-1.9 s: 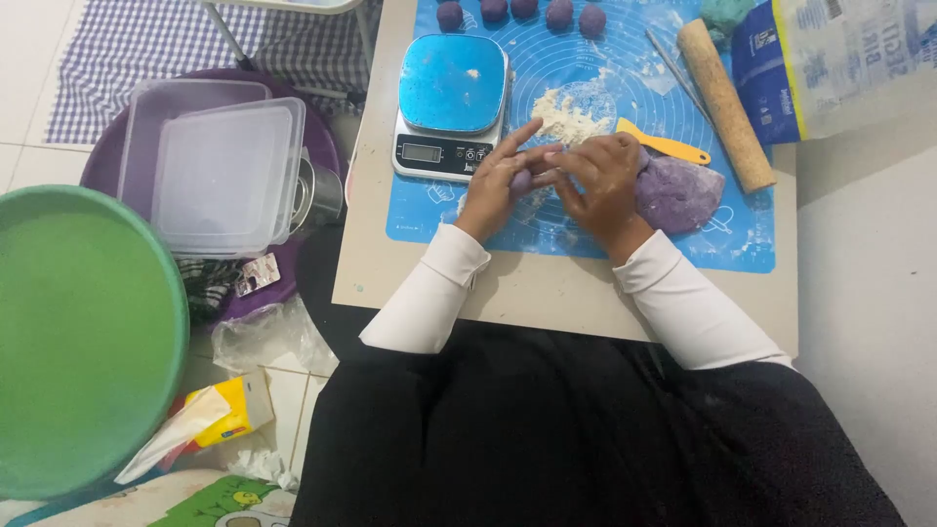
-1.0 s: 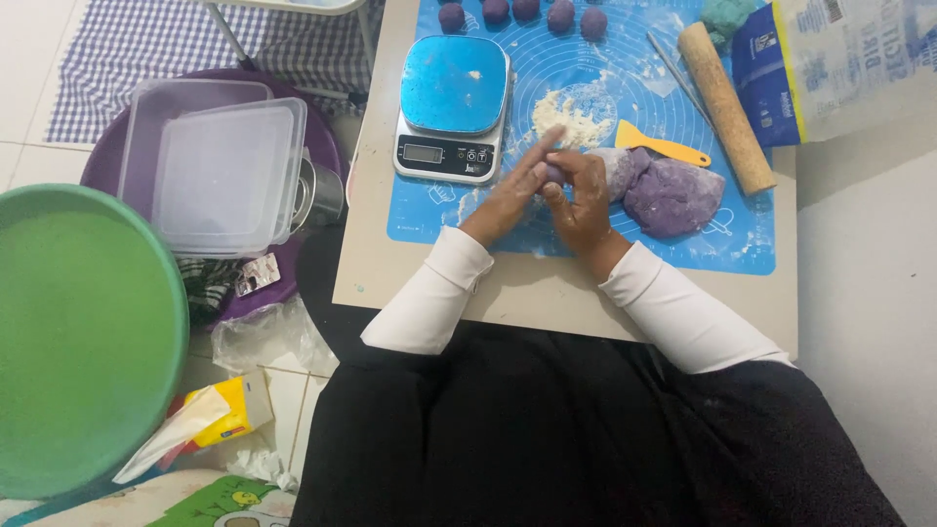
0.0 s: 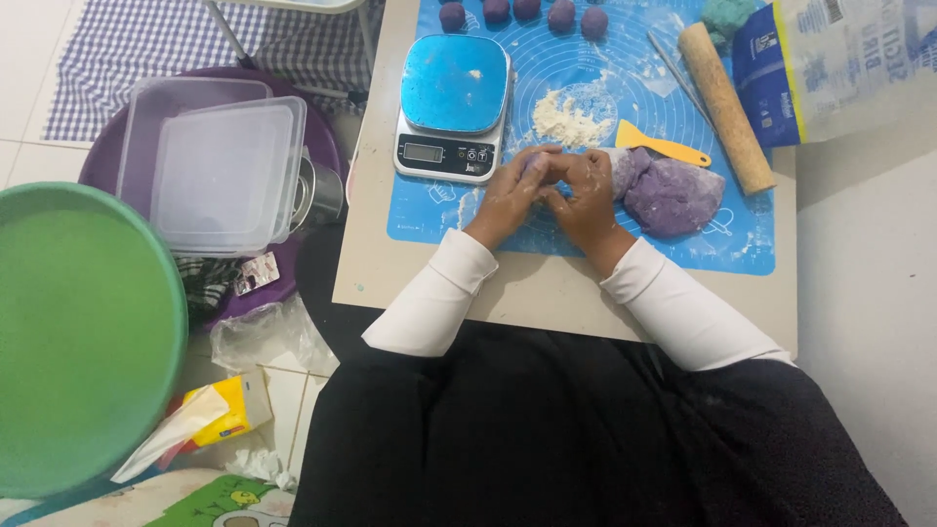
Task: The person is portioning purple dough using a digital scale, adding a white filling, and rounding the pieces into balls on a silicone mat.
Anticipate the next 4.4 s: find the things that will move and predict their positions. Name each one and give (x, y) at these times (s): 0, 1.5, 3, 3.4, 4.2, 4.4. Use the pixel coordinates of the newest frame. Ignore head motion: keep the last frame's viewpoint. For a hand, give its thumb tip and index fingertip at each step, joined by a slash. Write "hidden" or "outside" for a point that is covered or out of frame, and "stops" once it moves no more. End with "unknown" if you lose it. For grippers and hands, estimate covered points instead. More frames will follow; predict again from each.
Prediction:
small purple dough ball: (536, 168) (529, 177) (513, 168) (519, 178) (512, 173) (510, 173)
left hand: (541, 157)/(558, 146) (526, 146)/(559, 138) (501, 137)/(519, 157) (509, 132)/(527, 176) (525, 146)/(527, 127) (507, 145)/(522, 127)
right hand: (531, 185)/(542, 162) (521, 184)/(532, 163) (534, 176)/(528, 167) (520, 189)/(532, 193) (517, 193)/(531, 201) (522, 186)/(528, 191)

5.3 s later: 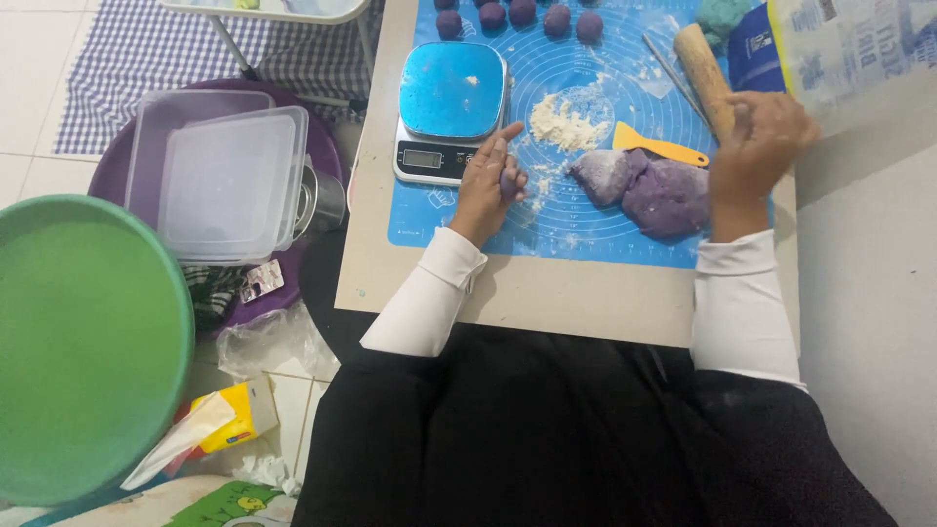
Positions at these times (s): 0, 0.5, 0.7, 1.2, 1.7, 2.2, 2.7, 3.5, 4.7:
left hand: (504, 140)/(519, 123) (517, 151)/(512, 132) (507, 151)/(521, 142) (513, 152)/(521, 141) (515, 148)/(524, 141) (517, 163)/(535, 135) (525, 181)/(516, 157) (464, 146)/(514, 125) (420, 143)/(496, 106)
right hand: (751, 99)/(727, 99) (744, 104)/(764, 121) (747, 112)/(746, 109) (743, 108)/(738, 128) (690, 124)/(710, 137) (723, 114)/(706, 105) (509, 284)/(494, 186) (494, 190)/(495, 146) (457, 233)/(455, 214)

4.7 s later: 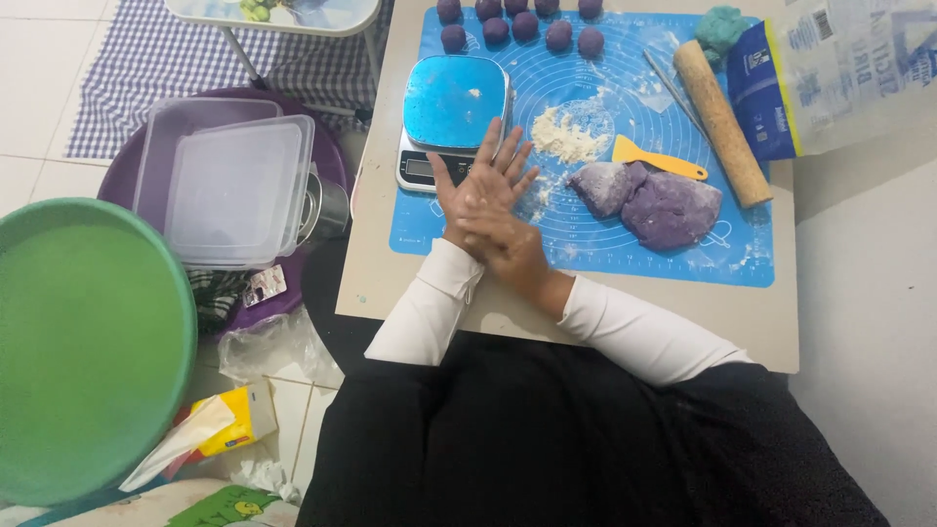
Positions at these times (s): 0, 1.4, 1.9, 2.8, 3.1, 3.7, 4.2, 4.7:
small purple dough ball: hidden (536, 173) (522, 163) (538, 145) (567, 126) (529, 158) (524, 166) (542, 158)
left hand: (424, 153)/(499, 118) (529, 171)/(534, 160) (532, 171)/(523, 147) (531, 187)/(538, 151) (528, 180)/(534, 147) (532, 173)/(531, 148) (523, 167)/(516, 174) (526, 167)/(530, 166)
right hand: (458, 241)/(456, 223) (518, 175)/(520, 133) (533, 160)/(527, 145) (544, 171)/(539, 153) (567, 142)/(557, 127) (548, 155)/(536, 139) (510, 179)/(522, 140) (547, 152)/(539, 140)

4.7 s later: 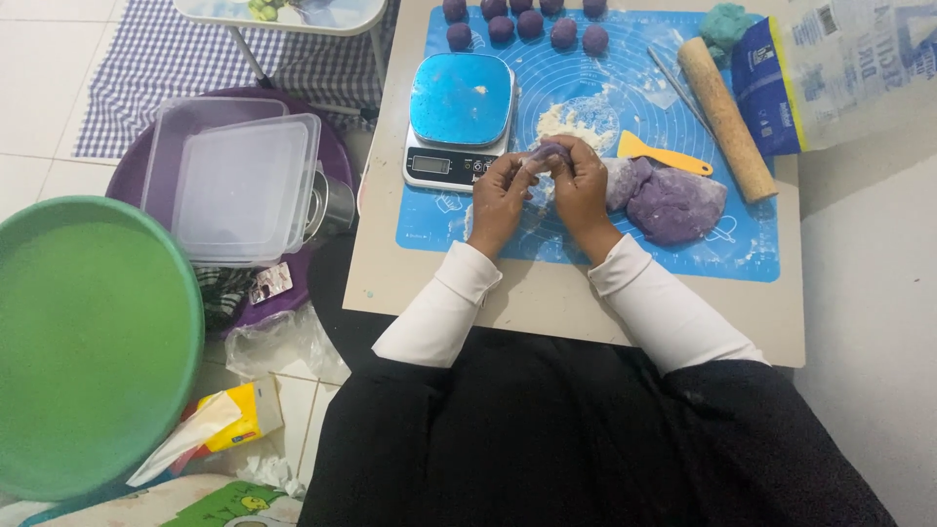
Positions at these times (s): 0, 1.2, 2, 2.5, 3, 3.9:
small purple dough ball: (548, 154) (524, 161) (536, 164) (526, 166) (513, 169) (521, 170)
right hand: (553, 147)/(546, 135) (527, 171)/(540, 161) (523, 169)/(542, 157) (530, 163)/(531, 158) (515, 187)/(523, 158) (518, 171)/(534, 165)

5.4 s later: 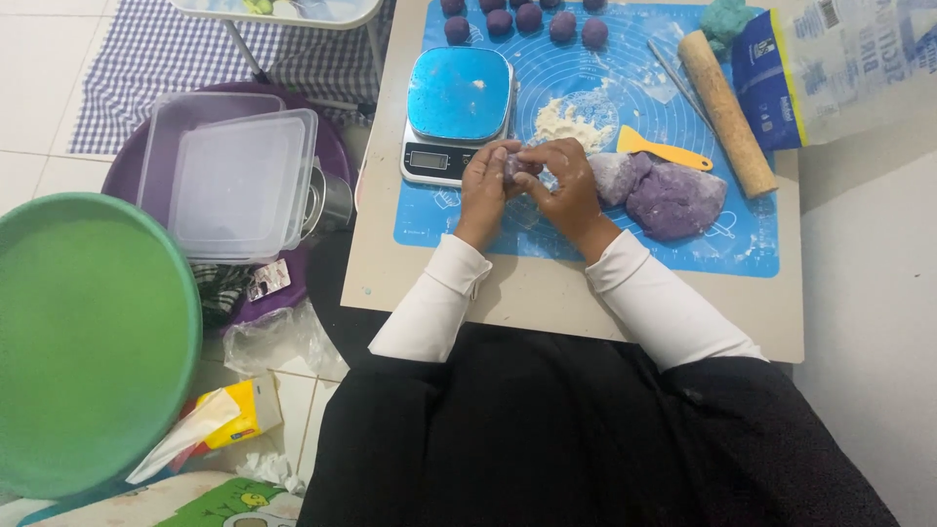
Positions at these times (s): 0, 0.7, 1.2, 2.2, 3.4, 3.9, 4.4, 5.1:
small purple dough ball: (517, 167) (532, 177) (524, 166) (531, 154) (528, 159) (527, 159) (528, 157) (521, 261)
left hand: (501, 148)/(519, 142) (525, 159)/(547, 159) (505, 161)/(522, 125) (518, 161)/(523, 138) (526, 157)/(531, 140) (509, 158)/(523, 139) (523, 159)/(528, 139) (513, 281)/(510, 256)
right hand: (513, 173)/(519, 156) (533, 160)/(542, 161) (512, 168)/(515, 149) (534, 155)/(531, 123) (546, 151)/(525, 136) (515, 173)/(524, 141) (529, 165)/(531, 143) (532, 269)/(534, 246)

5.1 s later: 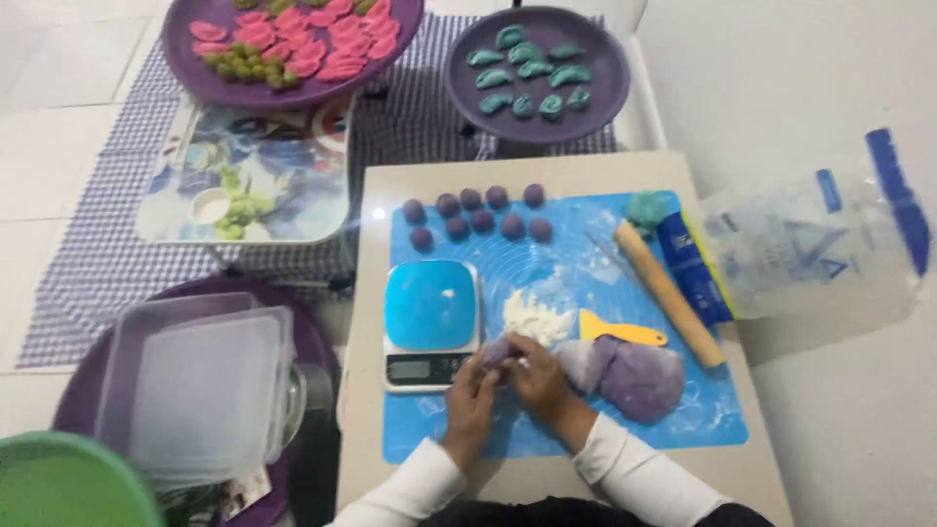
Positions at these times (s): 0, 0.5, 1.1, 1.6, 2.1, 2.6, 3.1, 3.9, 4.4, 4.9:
small purple dough ball: (496, 353) (474, 318) (496, 238) (522, 242) (505, 236) (501, 237) (501, 241) (495, 240) (495, 243) (497, 255)
left hand: (491, 374)/(486, 350) (476, 323)/(456, 285) (491, 234)/(500, 221) (525, 255)/(527, 215) (497, 224)/(509, 224) (497, 229)/(510, 222) (504, 232)/(515, 228) (486, 240)/(503, 217) (486, 235)/(503, 218) (497, 239)/(489, 198)
right hand: (508, 360)/(507, 337) (475, 328)/(469, 298) (491, 245)/(494, 213) (525, 229)/(521, 224) (500, 246)/(507, 220) (502, 249)/(510, 225) (504, 248)/(511, 233) (500, 246)/(510, 239) (501, 245)/(498, 232) (483, 266)/(491, 242)

